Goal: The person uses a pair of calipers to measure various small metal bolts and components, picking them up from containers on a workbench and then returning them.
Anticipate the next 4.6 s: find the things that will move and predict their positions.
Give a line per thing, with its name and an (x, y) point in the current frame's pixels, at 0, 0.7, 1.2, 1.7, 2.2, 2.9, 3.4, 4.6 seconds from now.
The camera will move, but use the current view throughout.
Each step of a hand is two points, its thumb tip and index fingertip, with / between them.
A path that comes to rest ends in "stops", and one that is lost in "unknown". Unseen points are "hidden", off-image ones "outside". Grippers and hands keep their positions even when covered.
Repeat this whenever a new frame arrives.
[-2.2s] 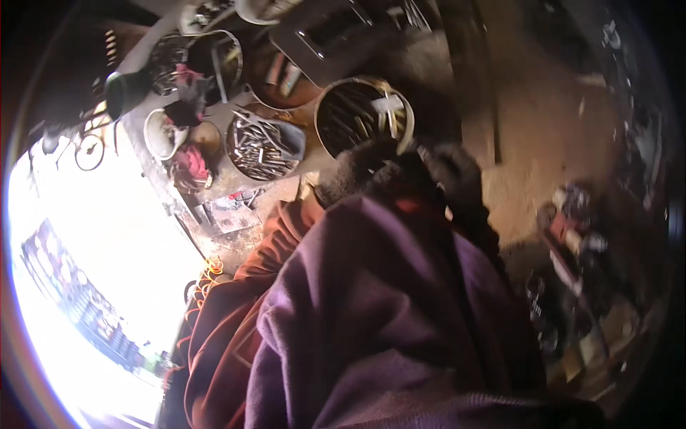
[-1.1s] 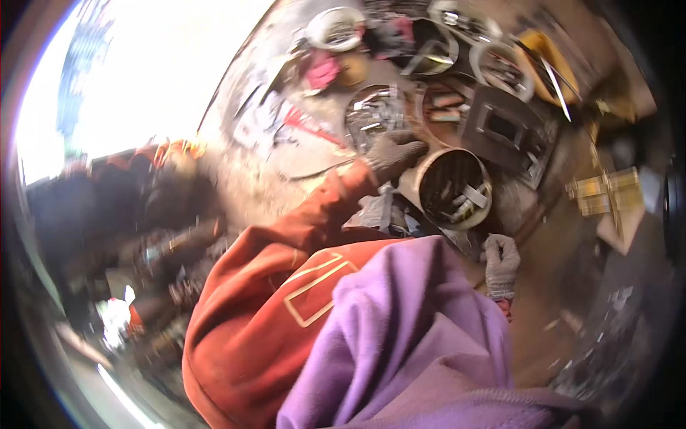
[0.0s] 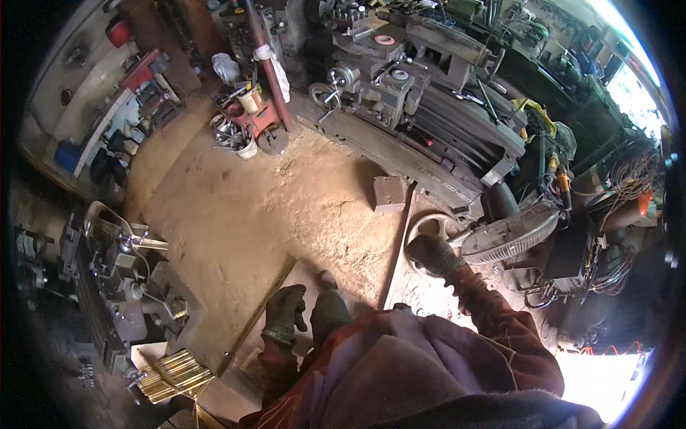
left hand: (299, 290)/(304, 291) (273, 220)/(273, 223) (290, 214)/(284, 216) (342, 306)/(334, 304) (399, 396)/(390, 393) outside outside outside
right hand: (412, 258)/(410, 250) (432, 49)/(440, 38) (363, 106)/(364, 96) (300, 159)/(298, 151) (211, 329)/(211, 322) outside outside outside

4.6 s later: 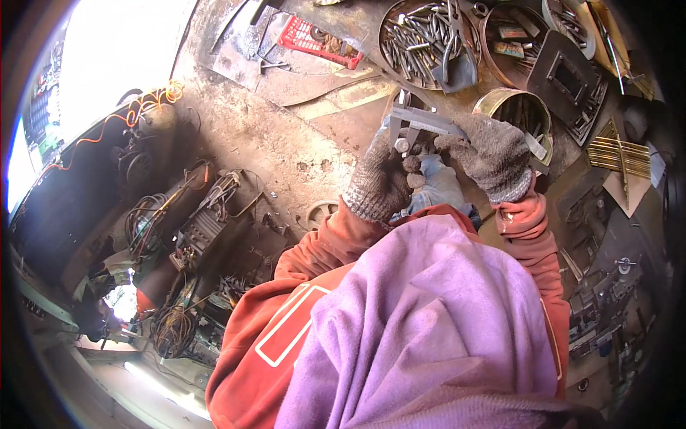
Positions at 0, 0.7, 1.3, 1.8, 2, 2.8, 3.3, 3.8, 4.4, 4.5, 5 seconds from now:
steel vernier caliper: (439, 125) (435, 124) (429, 122) (430, 124) (432, 123) (436, 123) (470, 106) (512, 147) (510, 146) (510, 146) (514, 155)
left hand: (385, 129)/(415, 130) (381, 134)/(410, 129) (376, 129)/(402, 126) (379, 131)/(402, 130) (381, 131)/(405, 130) (383, 127)/(409, 127) (392, 128)/(414, 125) (359, 54)/(364, 52) (372, 57)/(373, 58) (370, 56)/(372, 58) (402, 62)/(401, 47)
right hand: (448, 145)/(456, 127) (446, 144)/(447, 129) (438, 142)/(438, 130) (444, 144)/(439, 132) (444, 143)/(441, 132) (444, 142)/(448, 126) (467, 123)/(484, 113) (507, 160)/(521, 152) (499, 157)/(514, 149) (499, 157)/(513, 150) (499, 162)/(514, 156)

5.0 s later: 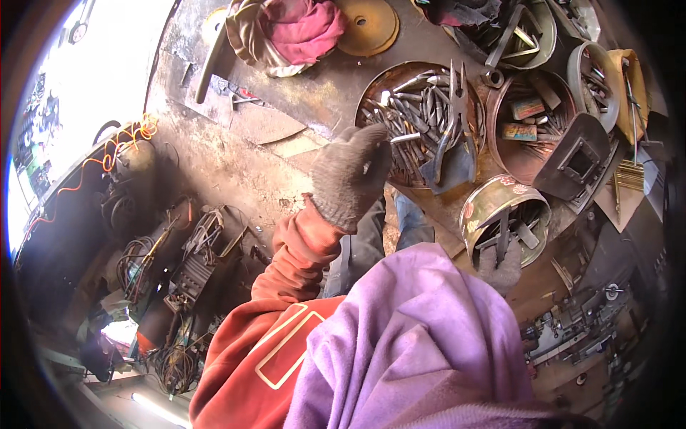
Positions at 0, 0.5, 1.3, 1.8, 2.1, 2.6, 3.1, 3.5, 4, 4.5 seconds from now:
steel vernier caliper: (504, 234) (501, 230) (504, 229) (486, 196) (445, 200) (435, 212) (429, 215) (420, 216) (418, 213) (412, 210)
steel drill bit: hidden hidden (363, 148) (400, 209) (398, 216) (399, 217) (393, 219) (384, 221) (382, 219) (375, 215)
left hand: (383, 150)/(381, 129) (397, 160)/(404, 145) (354, 149)/(357, 138) (403, 224)/(405, 205) (397, 231)/(404, 212) (396, 228)/(398, 211) (391, 228)/(392, 212) (383, 230)/(384, 212) (380, 228)/(380, 211) (376, 226)/(376, 209)
right hand: (487, 244)/(504, 233) (485, 245)/(503, 233) (490, 246)/(507, 233) (485, 237)/(500, 204) (458, 232)/(467, 198) (443, 240)/(453, 219) (440, 241)/(448, 223) (433, 241)/(434, 224) (431, 239)/(428, 226) (424, 234)/(428, 221)

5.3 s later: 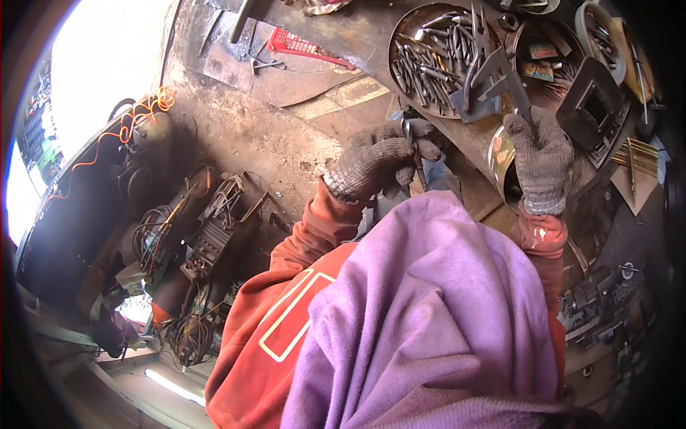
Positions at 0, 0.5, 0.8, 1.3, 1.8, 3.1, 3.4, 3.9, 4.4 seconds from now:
steel vernier caliper: (514, 88) (481, 148) (477, 213) (524, 248) (544, 165) (552, 216) (546, 193) (544, 191) (543, 164)
steel drill bit: (415, 153) (408, 174) (450, 176) hidden hidden (546, 268) (556, 237) (551, 224) hidden
left hand: (410, 144)/(426, 131) (415, 146)/(425, 149) (452, 184)/(454, 180) (506, 218)/(501, 216) (499, 189)/(512, 178) (493, 214)/(493, 196) (511, 160)/(524, 152) (517, 149)/(533, 145) (510, 174)/(512, 166)
right hand: (507, 116)/(518, 112) (482, 174)/(490, 160) (475, 237)/(487, 221) (515, 262)/(522, 254) (543, 191)/(553, 176) (540, 274)/(541, 269) (548, 232)/(560, 224) (547, 240)/(550, 231) (548, 187)/(555, 176)

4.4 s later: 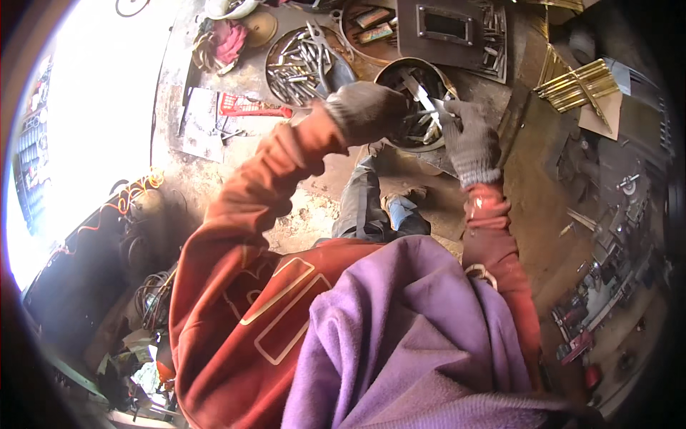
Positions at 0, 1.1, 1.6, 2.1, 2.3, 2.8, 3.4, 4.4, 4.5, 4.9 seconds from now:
steel vernier caliper: (427, 102) (478, 116) (443, 150) (441, 152) (440, 153) (419, 171) (409, 175) (415, 171) stops
dark steel threading tap: hidden (399, 151) (410, 160) (411, 159) (410, 161) (387, 182) (380, 188) (385, 184) stops
left hand: (394, 123)/(397, 117) (404, 161)/(412, 140) (413, 180)/(423, 154) (410, 186)/(416, 158) (407, 186)/(416, 160) (390, 198)/(402, 189) (387, 209)/(390, 196) (386, 203)/(395, 189) (391, 204)/(393, 189) (393, 207)/(393, 191)
right hand: (444, 118)/(449, 107) (479, 139)/(491, 130) (459, 175)/(465, 154) (457, 179)/(467, 157) (456, 179)/(468, 155) (440, 191)/(446, 171) (431, 193)/(433, 174) (435, 190)/(439, 169) stops

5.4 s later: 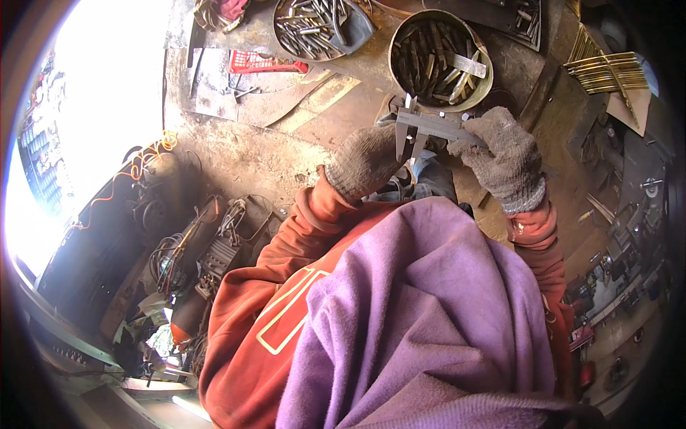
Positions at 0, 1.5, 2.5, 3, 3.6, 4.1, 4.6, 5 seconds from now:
steel vernier caliper: (444, 129) (485, 110) (448, 122) (443, 124) (436, 127) stops
rusty bolt with hex nut: hidden (435, 145) (417, 148) (412, 152) (404, 154) stops
dark steel threading tap: (409, 139) (397, 119) (372, 128) (371, 137) (369, 139) stops
left hand: (414, 163)/(417, 146) (423, 128)/(442, 131) (401, 143)/(423, 129) (396, 152)/(414, 136) (396, 159)/(413, 139) (392, 159)/(410, 138) stops
right hand: (462, 149)/(470, 126) (481, 133)/(500, 113) (454, 147)/(471, 123) (453, 148)/(467, 126) (450, 146)/(460, 128) (448, 146)/(456, 130) stops

